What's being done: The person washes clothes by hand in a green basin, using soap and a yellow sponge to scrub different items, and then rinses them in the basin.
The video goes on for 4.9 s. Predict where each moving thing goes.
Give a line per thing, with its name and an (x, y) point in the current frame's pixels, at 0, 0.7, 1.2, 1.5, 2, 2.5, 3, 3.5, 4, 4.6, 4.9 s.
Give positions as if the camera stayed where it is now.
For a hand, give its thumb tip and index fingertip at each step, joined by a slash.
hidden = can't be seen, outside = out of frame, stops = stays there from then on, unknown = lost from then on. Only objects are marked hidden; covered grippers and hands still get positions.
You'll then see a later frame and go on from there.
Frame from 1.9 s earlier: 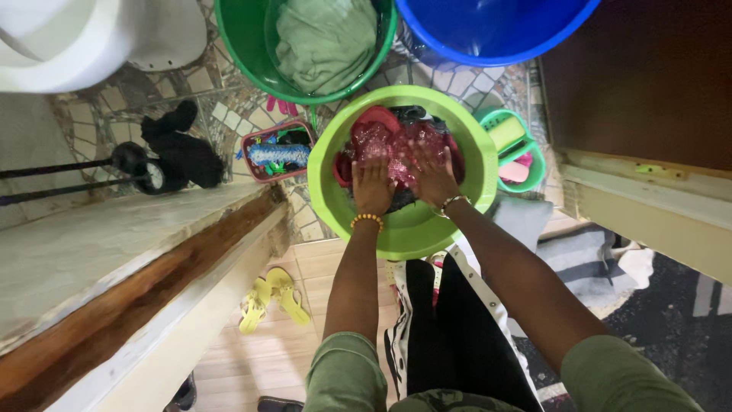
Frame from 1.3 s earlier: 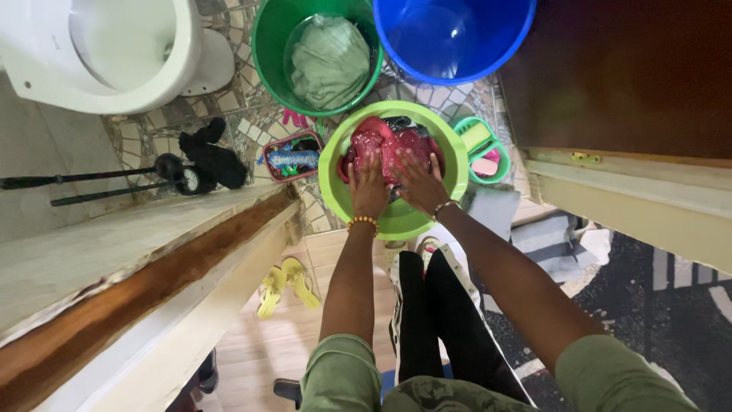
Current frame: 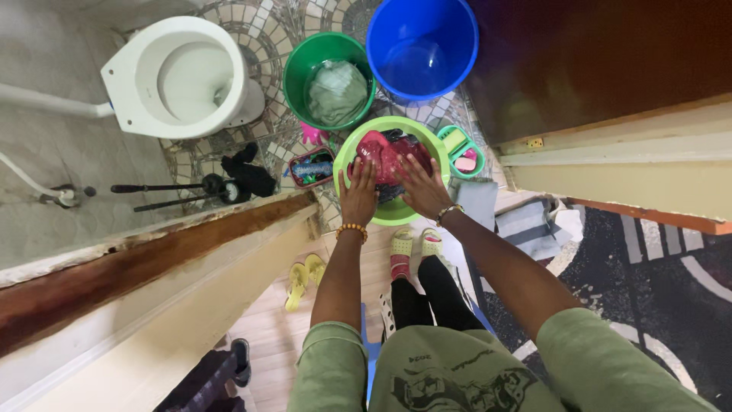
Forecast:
left hand: (377, 192)/(373, 162) (391, 190)/(394, 160) (404, 181)/(417, 154) (425, 172)/(441, 143) (448, 163)/(465, 134) (471, 135)/(497, 105) (477, 117)/(507, 91) (493, 101)/(528, 79) (510, 70)/(552, 51) (513, 87)/(554, 75) (519, 109)/(558, 100)
right hand: (401, 198)/(395, 169) (406, 198)/(403, 165) (424, 192)/(419, 159) (443, 183)/(440, 151) (463, 174)/(466, 137) (486, 147)/(495, 110) (491, 135)/(508, 96) (505, 122)/(526, 83) (521, 90)/(554, 53) (523, 110)/(557, 78) (526, 130)/(560, 102)

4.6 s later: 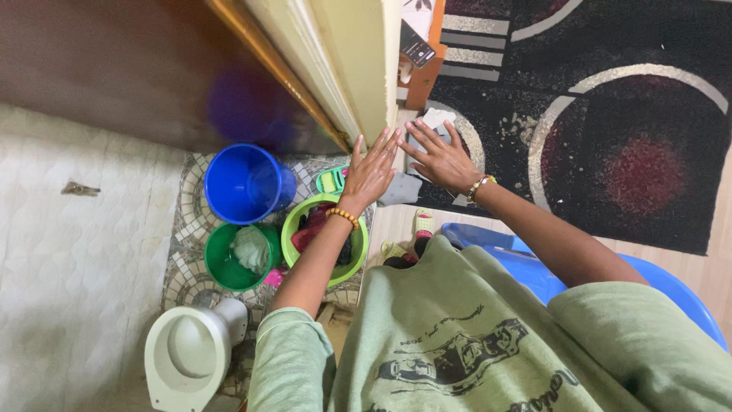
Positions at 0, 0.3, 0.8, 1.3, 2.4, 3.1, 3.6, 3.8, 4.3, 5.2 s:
small white towel: (438, 119) (438, 119) (438, 119) (438, 119) (438, 119) (438, 119) (438, 119) (438, 119) (453, 174) (445, 180)
left hand: (394, 171)/(396, 141) (412, 171)/(417, 141) (469, 184)/(477, 151) (483, 193)/(485, 162) (452, 189)/(450, 172) (448, 193)/(446, 182) (447, 195)/(443, 186) (445, 196)/(441, 187) (440, 182)/(442, 187) (431, 178)/(436, 181)
right hand: (414, 168)/(399, 142) (431, 168)/(419, 141) (493, 181)/(484, 154) (505, 197)/(499, 172) (456, 192)/(457, 177) (447, 194)/(447, 183) (444, 198)/(445, 189) (444, 198)/(445, 188) (444, 195)/(446, 181) (446, 206)/(449, 187)

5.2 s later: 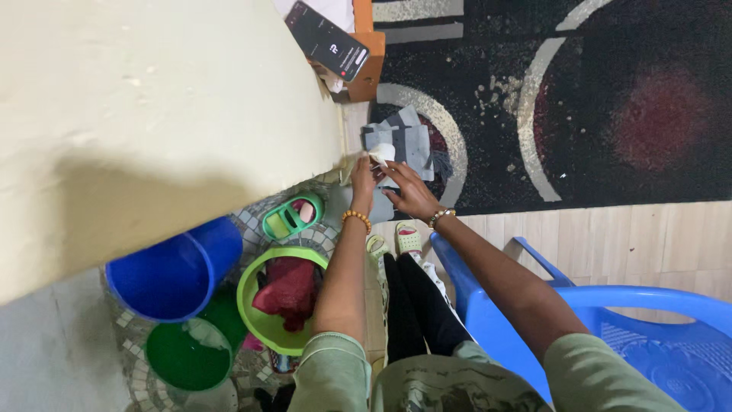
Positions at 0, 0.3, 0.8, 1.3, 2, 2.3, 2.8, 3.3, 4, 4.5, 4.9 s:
small white towel: (382, 154) (381, 174) (386, 198) (376, 160) (367, 125) (390, 94) (364, 76) (375, 82) (365, 92) (351, 96) (358, 92)
left hand: (366, 155)/(376, 158) (369, 176)/(359, 163) (372, 190)/(373, 181) (371, 170)/(357, 152) (372, 113)/(376, 123) (383, 74)/(382, 108) (360, 29)/(379, 49) (363, 23)/(388, 39) (314, 48)/(339, 49) (361, 96)/(365, 99) (336, 86)/(335, 71)
right hand: (384, 194)/(382, 165) (389, 199)/(385, 181) (395, 201)/(407, 159) (407, 161)/(398, 147) (411, 123)/(464, 82) (341, 190)/(344, 157) (479, 91)/(539, 41) (391, 175)/(389, 159) (403, 120)/(398, 101) (374, 135)/(375, 117) (554, 54)/outside

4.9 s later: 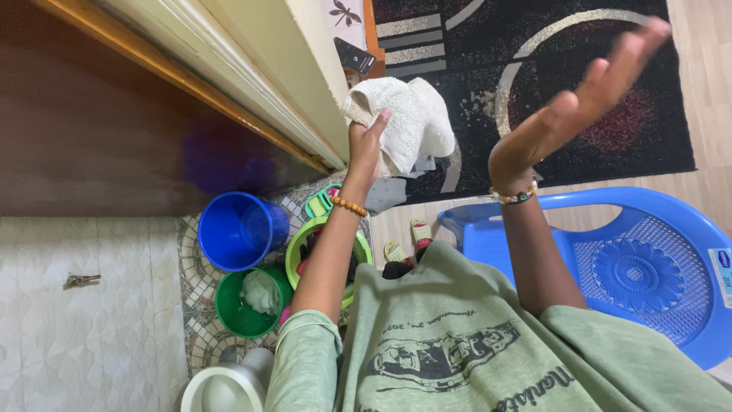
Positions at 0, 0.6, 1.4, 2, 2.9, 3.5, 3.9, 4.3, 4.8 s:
small white towel: (403, 119) (375, 113) (386, 150) (382, 185) (394, 243) (383, 259) (381, 264) (389, 264) (388, 264)
left hand: (388, 113)/(387, 104) (362, 106)/(360, 94) (375, 154)/(361, 138) (379, 203)/(350, 197) (411, 240)/(406, 246) (404, 259)/(399, 265) (407, 261)/(407, 267) (413, 260)/(412, 268) (421, 251)/(402, 260)
right hand: (527, 92)/(561, 49) (441, 139)/(436, 132) (412, 153)/(408, 129) (396, 184)/(385, 171) (409, 224)/(389, 198) (404, 242)/(382, 232) (407, 250)/(390, 246) (415, 248)/(399, 250) (422, 248)/(406, 252)

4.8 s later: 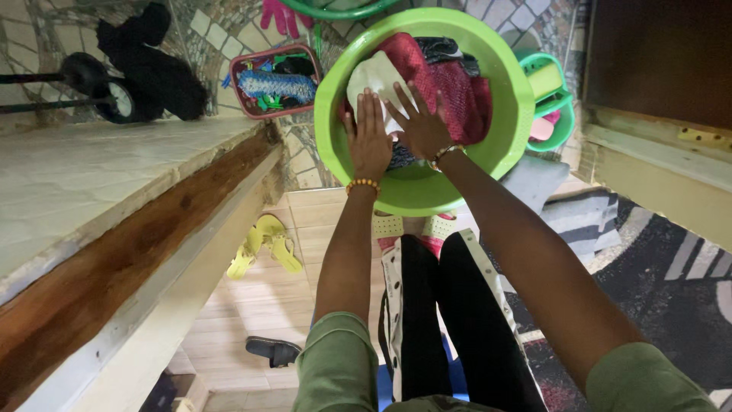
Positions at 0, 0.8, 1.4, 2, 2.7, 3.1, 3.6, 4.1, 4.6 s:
small white towel: (376, 92) (370, 82) (366, 68) (368, 81) (422, 91) stops
left hand: (388, 132)/(371, 95) (400, 146)/(372, 99) (398, 138)/(372, 99) (394, 134)/(370, 96) (395, 148)/(379, 104) (406, 156)/(401, 103) (414, 172)/(417, 121) (413, 178)/(437, 135) (438, 185)/(447, 160)
right hand: (395, 135)/(386, 101) (391, 137)/(389, 95) (389, 133)/(389, 94) (393, 131)/(392, 91) (403, 148)/(402, 106) (423, 162)/(425, 114) (466, 194)/(463, 144) (528, 200)/(505, 146) (552, 207)/(534, 145)

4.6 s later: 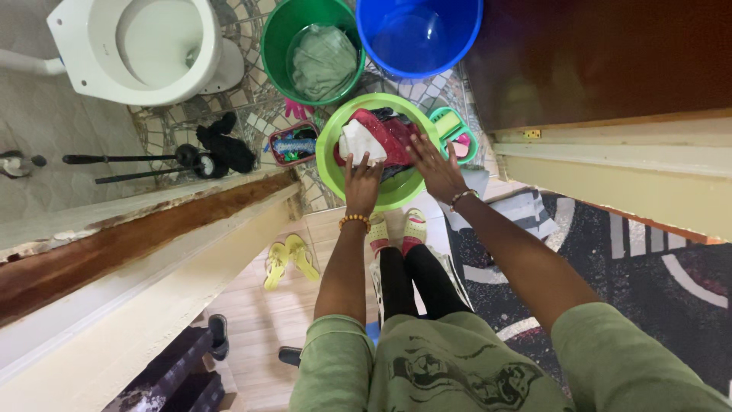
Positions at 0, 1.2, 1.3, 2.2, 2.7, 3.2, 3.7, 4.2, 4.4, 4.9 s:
left hand: (378, 172)/(381, 162) (346, 164)/(350, 136) (346, 164)/(350, 135) (380, 179)/(393, 152) (408, 186)/(428, 162) (417, 198)/(445, 182) (419, 205)/(447, 191) (420, 207)/(447, 189) (425, 206)/(450, 186) (433, 199)/(450, 175)
right hand: (431, 172)/(409, 146) (399, 172)/(386, 142) (398, 173)/(385, 143) (428, 207)/(424, 176) (444, 219)/(446, 187) (448, 230)/(460, 201) (447, 250)/(464, 223) (458, 244)/(470, 216) (463, 236)/(472, 207) (461, 209)/(462, 181)

